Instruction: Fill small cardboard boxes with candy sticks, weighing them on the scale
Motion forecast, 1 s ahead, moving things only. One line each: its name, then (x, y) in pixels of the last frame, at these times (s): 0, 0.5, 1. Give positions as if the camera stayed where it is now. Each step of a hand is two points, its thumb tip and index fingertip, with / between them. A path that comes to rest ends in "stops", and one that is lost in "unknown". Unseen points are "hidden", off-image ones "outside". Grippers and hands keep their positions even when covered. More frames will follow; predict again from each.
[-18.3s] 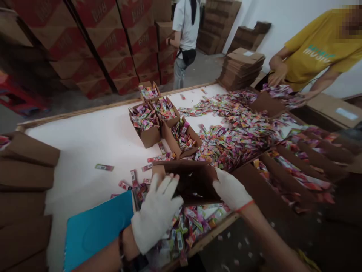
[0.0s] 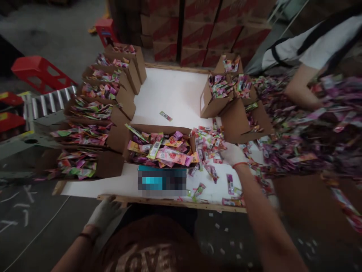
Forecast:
handful of candy sticks: (215, 149) (150, 148) hidden
left hand: (119, 201)/(116, 204) (117, 194)/(117, 194) unknown
right hand: (219, 149)/(219, 150) (155, 162)/(152, 141) (213, 166)/(210, 145)

